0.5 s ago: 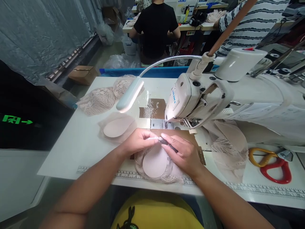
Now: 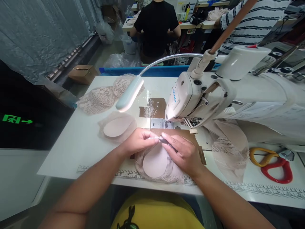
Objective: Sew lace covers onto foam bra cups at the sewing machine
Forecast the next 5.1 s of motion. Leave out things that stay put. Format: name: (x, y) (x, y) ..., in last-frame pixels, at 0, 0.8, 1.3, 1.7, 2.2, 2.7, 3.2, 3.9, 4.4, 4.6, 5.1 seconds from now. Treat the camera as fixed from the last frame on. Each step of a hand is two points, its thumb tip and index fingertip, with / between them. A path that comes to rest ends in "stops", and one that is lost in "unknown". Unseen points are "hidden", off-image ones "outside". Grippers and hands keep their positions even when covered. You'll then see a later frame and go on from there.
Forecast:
pink lace-covered foam bra cup: (156, 162) (158, 164) (159, 163) (157, 166) (158, 164) (158, 161) (156, 157) (173, 164) (174, 164) (175, 169) (175, 169)
pink lace-covered foam bra cup: (117, 127) (117, 127) (117, 127) (117, 127) (117, 127) (117, 127) (114, 128) (137, 145) (138, 152) stops
dark metal thread snips: (168, 144) (173, 146) (178, 144) (159, 163) (162, 161) (162, 141) (155, 156) (192, 156) (158, 132) (158, 133) (161, 133)
left hand: (159, 140)/(157, 145) (162, 141)/(156, 146) (160, 143)/(156, 147) (159, 147)/(151, 145) (151, 134)/(144, 133) (152, 136)/(144, 134) (133, 122)/(131, 115) (136, 122)/(137, 123) (142, 131)/(145, 125) (141, 135)/(146, 129) (142, 140)/(146, 129)
right hand: (166, 144)/(161, 134) (164, 145)/(162, 140) (172, 142)/(171, 147) (162, 161)/(163, 165) (156, 164)/(160, 160) (160, 141)/(155, 138) (159, 159)/(151, 153) (184, 157)/(194, 163) (152, 134)/(151, 131) (152, 136)/(158, 140) (154, 136)/(159, 140)

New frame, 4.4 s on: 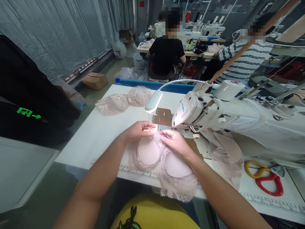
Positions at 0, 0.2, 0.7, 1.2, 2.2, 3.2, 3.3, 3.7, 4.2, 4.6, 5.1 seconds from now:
pink lace-covered foam bra cup: (177, 168) (178, 172) (178, 172) (179, 174) (179, 175) (178, 174) (179, 173) (180, 169) (141, 96) stops
pink lace-covered foam bra cup: (148, 151) (148, 154) (147, 154) (149, 156) (149, 153) (149, 156) (149, 156) (147, 158) (105, 103) (112, 102) (115, 103)
dark metal thread snips: (166, 135) (167, 136) (170, 136) (168, 137) (171, 138) (190, 155) (191, 157) (199, 164) (154, 120) (193, 136) (236, 154)
bunch of pink lace cup pieces: (225, 154) (225, 154) (225, 154) (225, 154) (225, 154) (225, 154) (225, 154) (225, 154) (225, 154) (225, 154) (227, 144)
left hand: (154, 132)/(156, 128) (152, 136)/(156, 132) (153, 141)/(155, 132) (159, 143)/(157, 140) (162, 138)/(163, 139) unknown
right hand: (161, 137)/(160, 134) (162, 138)/(166, 142) (164, 138)/(167, 142) (161, 139)/(163, 142) (166, 139)/(162, 136) (163, 138)/(161, 140) (164, 137)/(162, 139) (191, 165)/(196, 169) (148, 119)/(144, 119) (150, 127)/(141, 123) (233, 153)/(234, 150)

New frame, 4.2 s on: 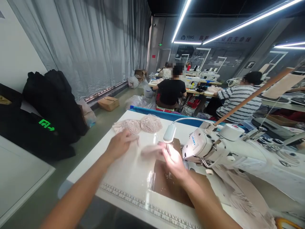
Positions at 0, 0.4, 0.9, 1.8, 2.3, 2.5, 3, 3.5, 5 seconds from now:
dark metal thread snips: (168, 149) (203, 171) (254, 202) outside (255, 218) (250, 212) (229, 199) (181, 198) hidden
pale foam cup with sheer fabric edging: hidden hidden hidden outside outside outside (164, 181) (179, 184) (132, 160)
pink patterned lace bra cup: hidden hidden hidden outside outside outside (148, 196) (173, 210) (233, 222)
bunch of pink lace cup pieces: (243, 194) (243, 194) (245, 187) (253, 196) (234, 205) (236, 189) (238, 185) stops
left hand: (129, 139)/(130, 138) (133, 138)/(133, 130) (157, 166)/(156, 159) (225, 194)/(222, 199) outside outside (167, 177)/(165, 173) (184, 215)/(179, 206) (159, 192)/(161, 170)
right hand: (163, 147)/(158, 147) (162, 155)/(153, 150) (254, 201)/(255, 197) (261, 228)/(250, 220) (244, 214)/(231, 201) (257, 213)/(241, 200) (232, 202)/(221, 189) (184, 204)/(175, 205) outside

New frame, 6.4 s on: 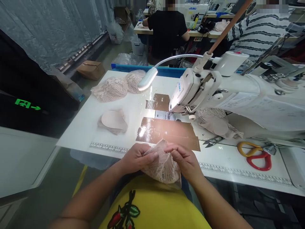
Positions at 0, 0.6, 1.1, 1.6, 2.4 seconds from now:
pink patterned lace bra cup: (162, 163) (159, 152) (163, 156) (156, 159) (163, 158)
left hand: (158, 154)/(149, 163) (161, 160)/(165, 145) (144, 169)/(151, 159) (156, 159)/(157, 153) (166, 156)/(161, 152)
right hand: (172, 150)/(163, 150) (162, 151)/(161, 155) (167, 153)/(170, 152) (161, 151)/(166, 157) (167, 147)/(169, 151)

